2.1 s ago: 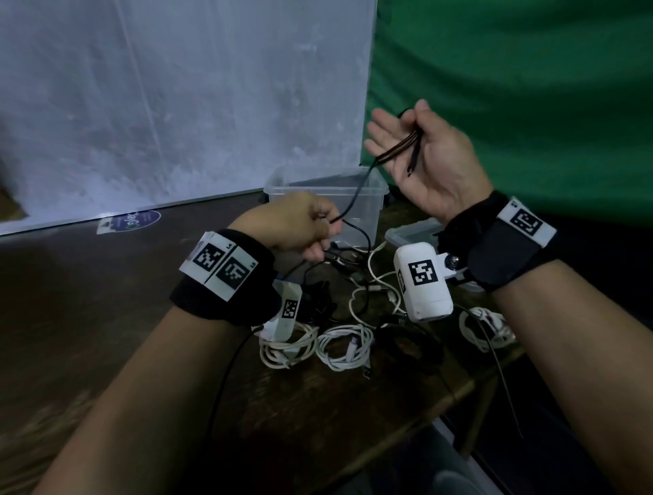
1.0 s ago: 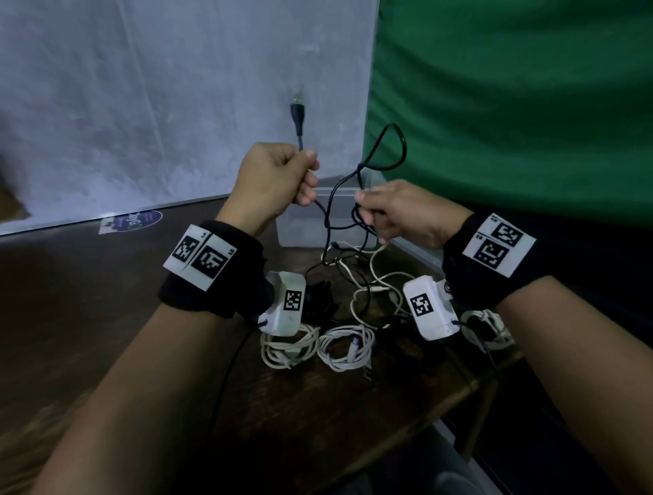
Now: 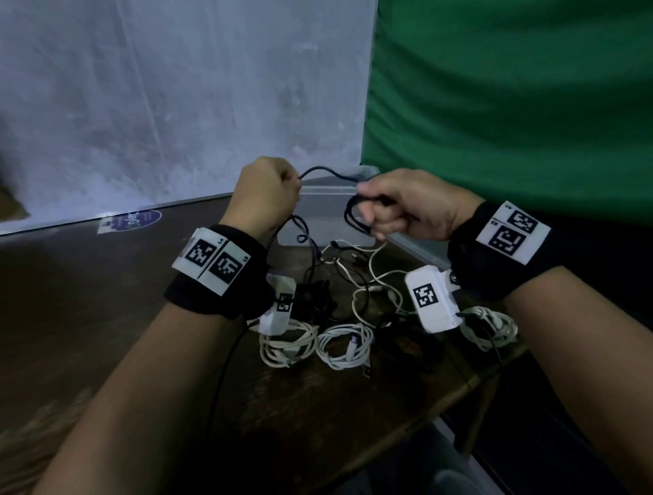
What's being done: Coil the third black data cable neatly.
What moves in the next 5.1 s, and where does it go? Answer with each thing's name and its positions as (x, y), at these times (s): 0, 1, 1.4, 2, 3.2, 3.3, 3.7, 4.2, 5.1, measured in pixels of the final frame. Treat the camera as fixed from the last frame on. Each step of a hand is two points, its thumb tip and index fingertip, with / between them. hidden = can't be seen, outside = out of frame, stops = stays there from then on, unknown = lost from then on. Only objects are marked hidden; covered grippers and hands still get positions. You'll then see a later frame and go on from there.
black data cable: (352, 209) (367, 166) (395, 150) (345, 170) (351, 185) (341, 181) (361, 172) (392, 144) (381, 163)
left hand: (295, 177)/(300, 190) (342, 203)/(349, 206) (352, 215)/(364, 224) (321, 160)/(327, 178) (336, 182)/(334, 190) (330, 174)/(328, 182) (333, 201)/(335, 206) (323, 185)/(341, 184) (296, 152)/(303, 153)
right hand: (355, 188)/(368, 215) (396, 122)/(405, 140) (420, 104)/(410, 116) (356, 169)/(350, 195) (363, 170)/(368, 195) (343, 184)/(359, 210) (372, 137)/(376, 172) (422, 102)/(417, 128) (411, 162)/(405, 181)

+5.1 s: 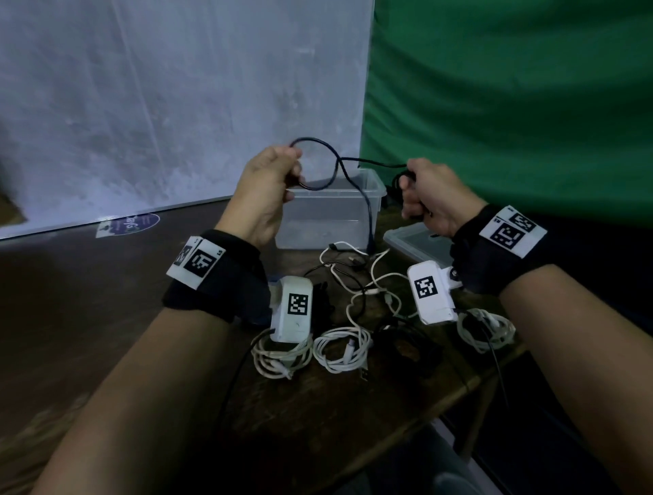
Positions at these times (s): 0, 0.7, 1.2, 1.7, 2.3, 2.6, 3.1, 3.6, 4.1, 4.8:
black data cable: (377, 165) (398, 163) (403, 139) (412, 176) (361, 206) (360, 188) (380, 152) (394, 162) (397, 167) (360, 203)
left hand: (293, 155)/(300, 156) (339, 177)/(331, 194) (308, 182)/(315, 189) (346, 228)/(346, 236) (329, 176)/(333, 180) (331, 196)/(335, 205) (327, 212)/(322, 226) (327, 221)/(320, 236) (334, 224)/(338, 226) (353, 201)/(353, 209)
right hand: (407, 164)/(402, 184) (419, 142)/(411, 160) (442, 118)/(432, 129) (423, 134)/(402, 145) (349, 189)/(370, 207) (367, 154)/(384, 182) (407, 113)/(407, 142) (417, 113)/(409, 131) (389, 173)/(396, 173) (362, 170)/(368, 183)

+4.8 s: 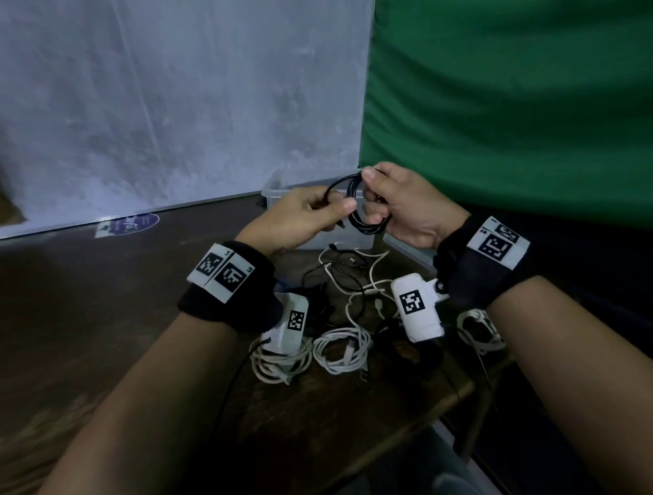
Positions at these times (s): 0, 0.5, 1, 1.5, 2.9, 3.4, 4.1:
left hand: (353, 202)/(353, 209) (342, 203)/(346, 212) (322, 179)/(333, 184) (347, 198)/(355, 201) (349, 190)/(343, 199) (350, 214)/(348, 214) (332, 185)/(330, 189)
right hand: (362, 171)/(368, 184) (363, 176)/(362, 195) (351, 180)/(344, 190) (357, 178)/(350, 188) (359, 169)/(366, 188) (356, 178)/(366, 195) (350, 188)/(347, 192)

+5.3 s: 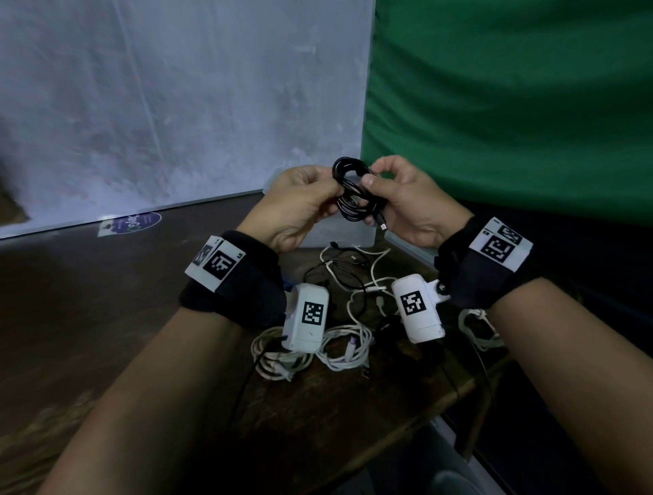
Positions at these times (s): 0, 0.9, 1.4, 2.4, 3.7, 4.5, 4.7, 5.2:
black data cable: (354, 190) (349, 194) (353, 203) (334, 206) (342, 197) (345, 195) stops
left hand: (342, 188)/(352, 181) (337, 187)/(350, 184) (349, 188)/(351, 195) (332, 197)/(338, 197) (330, 162)/(339, 191) (339, 182)/(346, 193) (339, 183)/(347, 194) (341, 182)/(358, 191)
right hand: (364, 178)/(374, 169) (345, 202)/(348, 211) (348, 211)/(360, 216) (343, 214)/(348, 190) (356, 195)/(347, 185) (379, 202)/(370, 194) (378, 196)/(376, 187) (361, 190)/(362, 194)

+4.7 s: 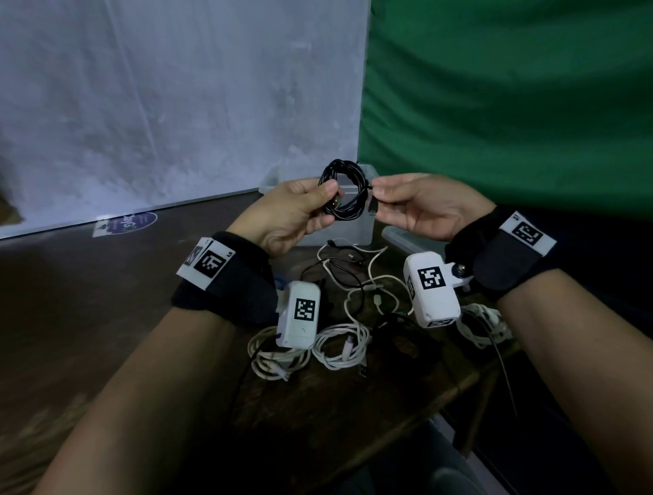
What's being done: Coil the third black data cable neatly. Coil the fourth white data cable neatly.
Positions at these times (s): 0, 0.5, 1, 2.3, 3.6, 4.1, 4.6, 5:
black data cable: (344, 190) (345, 193) (344, 187) (346, 192) (423, 271) (421, 290) (413, 291) (413, 291)
white data cable: (364, 285) (364, 285) (364, 285) (364, 285) (364, 285) (368, 278) (387, 223) (380, 171)
thin black cable: (347, 270) (347, 270) (347, 270) (347, 270) (347, 270) (347, 270) (364, 247) (340, 215)
left hand: (335, 181)/(343, 192) (337, 180)/(354, 189) (335, 185)/(352, 188) (338, 198)/(348, 193) (339, 317)/(347, 314) (335, 310)/(330, 306) (370, 201)/(368, 203) (319, 140)/(321, 146)
right hand: (374, 194)/(372, 184) (357, 188)/(358, 191) (354, 177)/(350, 166) (356, 183)/(362, 170) (420, 262)/(428, 264) (421, 272)/(423, 263) (395, 270)/(389, 277) (391, 216)/(388, 227)

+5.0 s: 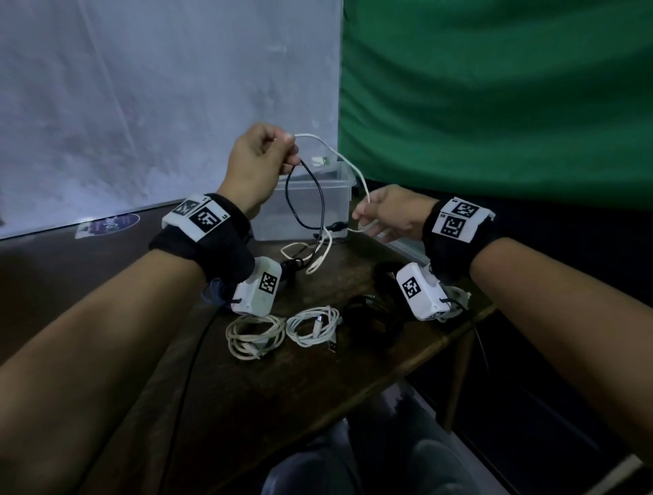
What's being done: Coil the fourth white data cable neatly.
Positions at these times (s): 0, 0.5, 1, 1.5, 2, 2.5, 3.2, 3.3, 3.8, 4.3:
white data cable: (349, 165) (336, 162) (329, 167) (313, 142) (310, 188) (298, 153) (299, 153) (302, 161) (284, 126) (291, 124)
thin black cable: (308, 204) (315, 238) (308, 229) (308, 247) stops
left hand: (286, 136)/(288, 141) (280, 159)/(291, 179) (270, 160)/(269, 178) (258, 177)/(266, 190) (293, 185)/(297, 190) (225, 135)/(234, 142) (253, 156)/(257, 154) (271, 151)/(270, 138) (238, 129)/(253, 136) (240, 148)/(253, 156)
right hand: (359, 206)/(356, 216) (323, 215)/(333, 219) (323, 212)/(327, 211) (328, 161)/(327, 167) (310, 192)/(309, 191) (353, 201)/(356, 209) (335, 150)/(337, 152) (326, 160)/(328, 162) (328, 202)/(335, 205) (353, 157)/(348, 158)

